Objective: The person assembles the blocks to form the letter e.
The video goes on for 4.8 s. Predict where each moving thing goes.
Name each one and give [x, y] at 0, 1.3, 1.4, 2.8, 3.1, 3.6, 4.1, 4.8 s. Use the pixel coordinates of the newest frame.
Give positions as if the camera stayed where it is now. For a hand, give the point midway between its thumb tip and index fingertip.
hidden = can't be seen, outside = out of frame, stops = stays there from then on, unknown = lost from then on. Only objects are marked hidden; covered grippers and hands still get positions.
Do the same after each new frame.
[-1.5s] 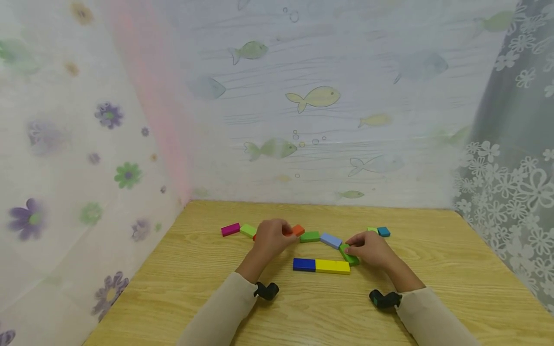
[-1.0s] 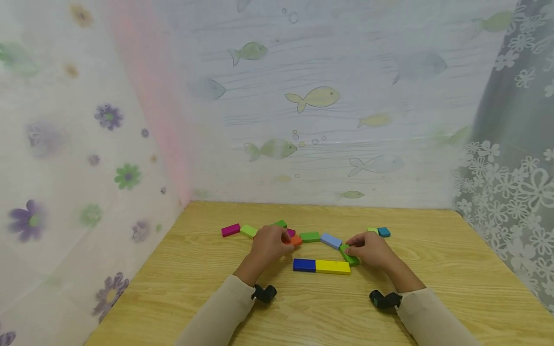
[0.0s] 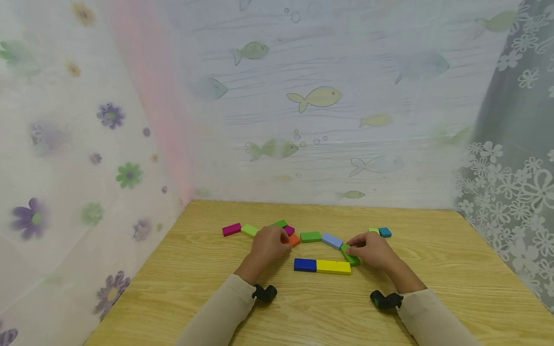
left hand: [288, 245] [290, 245] [290, 245] [277, 219] [277, 222] [277, 227] stops

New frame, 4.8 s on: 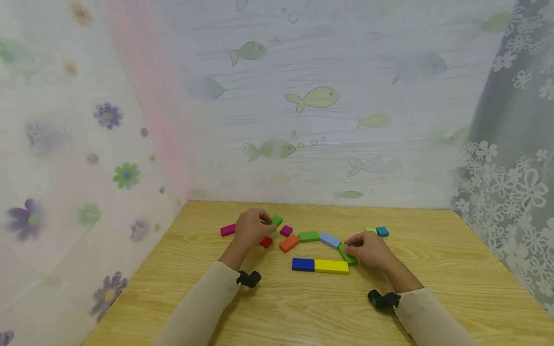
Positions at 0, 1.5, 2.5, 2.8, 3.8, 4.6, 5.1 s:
green block: [274, 223] [276, 257] stops
left hand: [272, 226] [272, 262] [275, 260] [275, 259] [276, 259] [277, 242] [281, 231]

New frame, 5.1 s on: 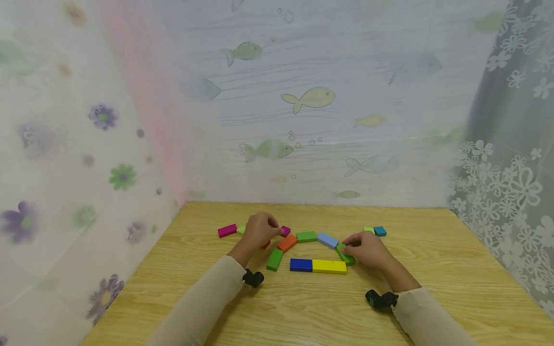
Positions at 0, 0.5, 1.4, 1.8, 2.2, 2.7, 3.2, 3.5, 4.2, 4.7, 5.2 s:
small magenta square block: [285, 231] [286, 230] [285, 230] [285, 240] [285, 249] [284, 258] [285, 263] stops
left hand: [279, 231] [282, 234] [279, 232] [278, 242] [276, 251] [276, 258] [276, 261] [276, 262] [283, 265] stops

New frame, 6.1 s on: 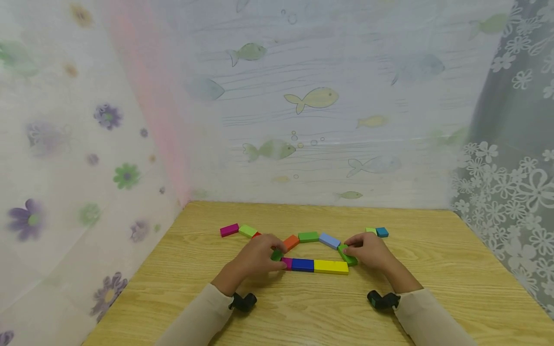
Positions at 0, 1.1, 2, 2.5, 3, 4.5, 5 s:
red block: [257, 235] [257, 235] [257, 235] [257, 235] [262, 240] [258, 247] [262, 252]
left hand: [283, 260] [276, 256] [273, 248] [266, 241] [259, 239] [258, 245] [266, 246]

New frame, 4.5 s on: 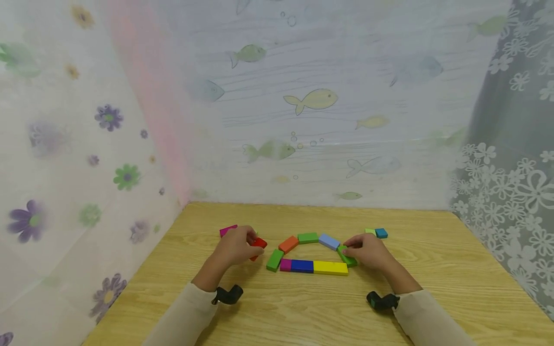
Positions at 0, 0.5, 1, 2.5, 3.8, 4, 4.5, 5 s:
red block: [258, 247] [261, 252] [266, 260] [273, 286] stops
left hand: [258, 246] [265, 247] [266, 253] [265, 276] [267, 269] stops

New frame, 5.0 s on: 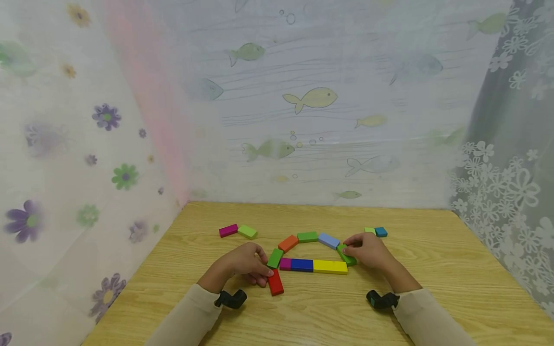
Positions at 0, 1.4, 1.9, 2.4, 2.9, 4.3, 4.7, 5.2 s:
lime green block: [248, 231] [248, 231] [248, 231] [248, 231] [248, 231] [251, 239] [252, 239] [257, 236]
left hand: [267, 268] [268, 268] [268, 268] [262, 259] [252, 226] [246, 238] [251, 237] [257, 234]

